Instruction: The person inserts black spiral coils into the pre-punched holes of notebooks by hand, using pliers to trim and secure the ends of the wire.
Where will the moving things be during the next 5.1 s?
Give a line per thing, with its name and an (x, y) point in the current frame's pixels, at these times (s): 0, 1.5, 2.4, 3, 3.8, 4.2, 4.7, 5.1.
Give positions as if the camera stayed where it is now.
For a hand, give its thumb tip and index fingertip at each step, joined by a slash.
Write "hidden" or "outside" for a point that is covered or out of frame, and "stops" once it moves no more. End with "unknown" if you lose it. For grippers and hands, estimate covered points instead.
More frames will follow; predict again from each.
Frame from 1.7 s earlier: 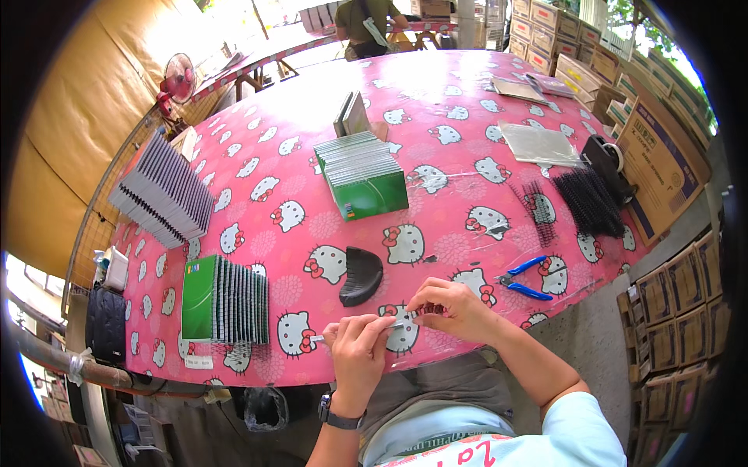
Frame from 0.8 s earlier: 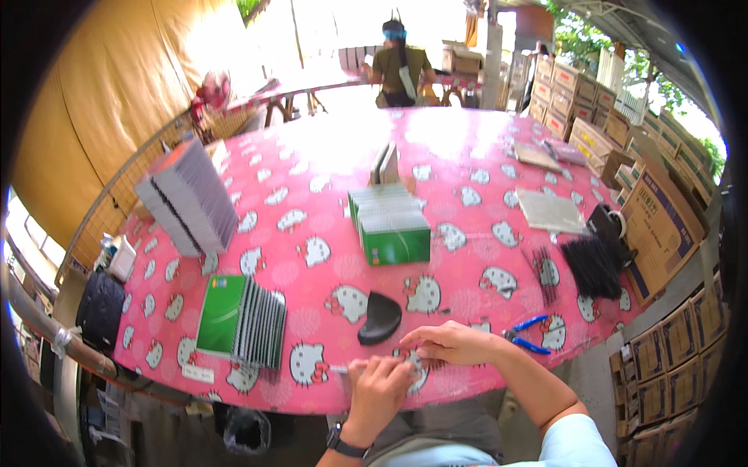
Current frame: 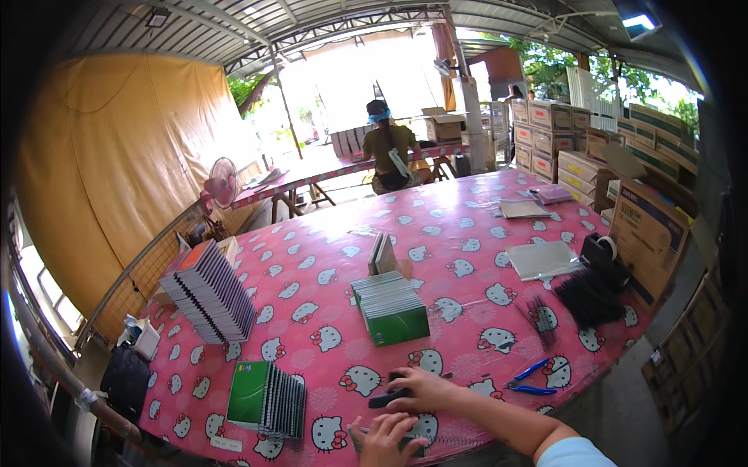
green notebook: (395, 442) (389, 439) (387, 434) (375, 439) (322, 436) (247, 388) stops
black curved rubber pad: (394, 393) (411, 421) (410, 388) stops
black spiral coil: (450, 441) (398, 440) (380, 424) (373, 433) (319, 421) (264, 389) stops
left hand: (417, 438)/(414, 428) (369, 436)/(370, 430) (371, 432)/(374, 422) (376, 438)/(370, 430) (298, 432)/(282, 422) (219, 405)/(217, 399) (216, 408)/(212, 394) (266, 444)/(244, 433)
right hand: (397, 406)/(392, 387) (421, 422)/(407, 418) (380, 431)/(379, 419) (376, 442)/(374, 425) (356, 419)/(345, 394) (313, 369)/(310, 355) (289, 349)/(287, 340) (413, 310)/(411, 301)

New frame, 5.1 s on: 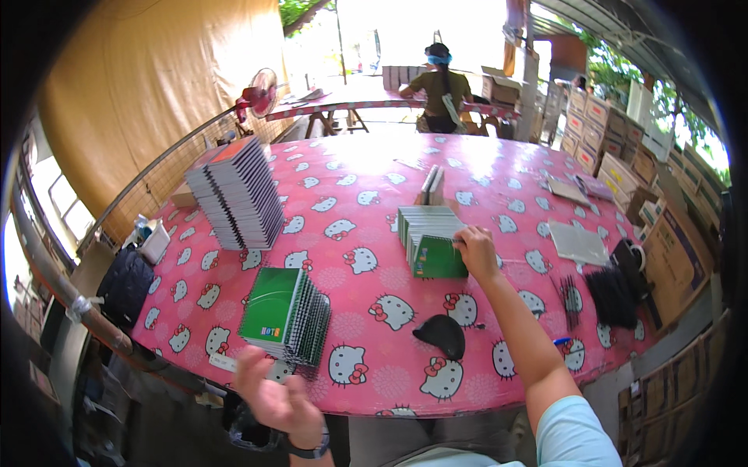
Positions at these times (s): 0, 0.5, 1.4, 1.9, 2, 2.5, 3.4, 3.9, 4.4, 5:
green notebook: (442, 258) (420, 367) (423, 366) (422, 370) (421, 370) (410, 370) (406, 370) (407, 377) (405, 377) (409, 364)
black curved rubber pad: (442, 334) (442, 334) (442, 334) (442, 334) (442, 334) (442, 334) (430, 341) (452, 360) (444, 365) (428, 350)
black spiral coil: hidden hidden (567, 278) (469, 361) (467, 362) (469, 371) (470, 381) (455, 386) (448, 384) (421, 366)
left hand: (290, 375)/(265, 360) (408, 375)/(411, 358) (426, 369)/(433, 361) (427, 373)/(432, 366) (427, 373)/(431, 366) (438, 378)/(440, 366) (437, 384)/(438, 372) (420, 385)/(416, 374) (419, 382)/(415, 355) (391, 361)/(389, 344)
right hand: (453, 252)/(454, 243) (440, 366)/(445, 358) (556, 275)/(557, 272) (461, 369)/(453, 359) (460, 370)/(451, 361) (452, 374)/(443, 342) (434, 364)/(424, 327) (459, 371)/(448, 363) (460, 365)/(443, 363) (440, 350)/(432, 346)

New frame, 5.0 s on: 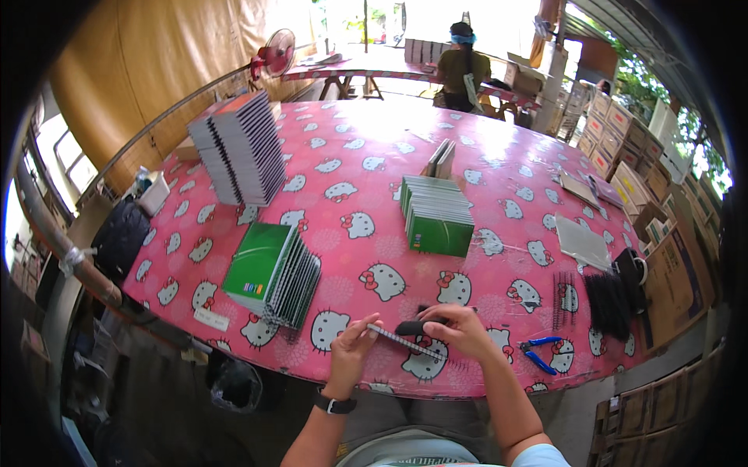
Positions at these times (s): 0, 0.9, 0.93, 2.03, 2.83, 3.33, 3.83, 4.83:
green notebook: (395, 340) (395, 354) (395, 356) (251, 257) stops
green notebook: (441, 237) (441, 237) (441, 237) (441, 237) (439, 238) (384, 348) (404, 345) (386, 346)
black curved rubber pad: (416, 328) (423, 302) stops
black spiral coil: (407, 343) (389, 339) (388, 339) (271, 264) (279, 263) stops
left hand: (377, 334)/(377, 316) (391, 343)/(388, 334) (391, 345)/(387, 335) (226, 280)/(219, 269) (225, 346)/(220, 317) (382, 351)/(376, 334) (401, 348)/(415, 339) (398, 351)/(411, 341)
right hand: (429, 330)/(422, 324) (396, 345)/(398, 324) (394, 346)/(397, 326) (290, 210)/(292, 207) (447, 225)/(447, 213) (407, 343)/(409, 333) (520, 284)/(516, 278) (442, 346)/(438, 337)

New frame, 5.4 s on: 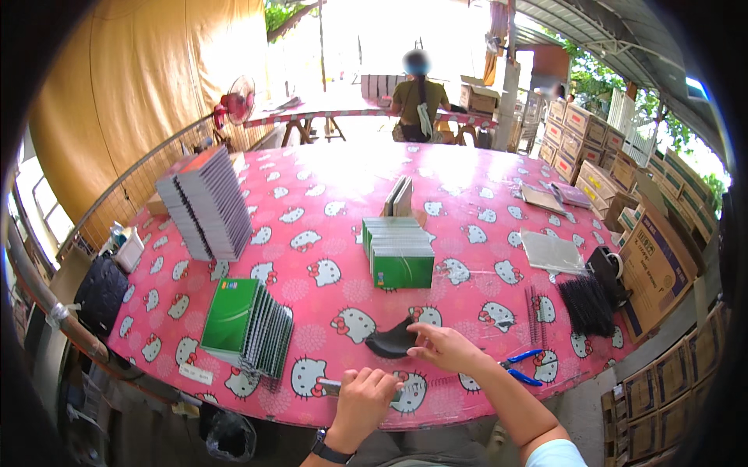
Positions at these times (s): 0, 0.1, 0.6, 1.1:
black curved rubber pad: (393, 340) (394, 339) (396, 345) (408, 391)
black spiral coil: (429, 382) (433, 387) (432, 396) (422, 410)
left hand: (400, 389)/(395, 380) (405, 390)/(397, 381) (403, 400)/(395, 389) (386, 403)/(377, 390)
right hand: (408, 357)/(409, 331) (400, 344)/(410, 314) (395, 361)/(401, 339) (426, 390)/(413, 376)

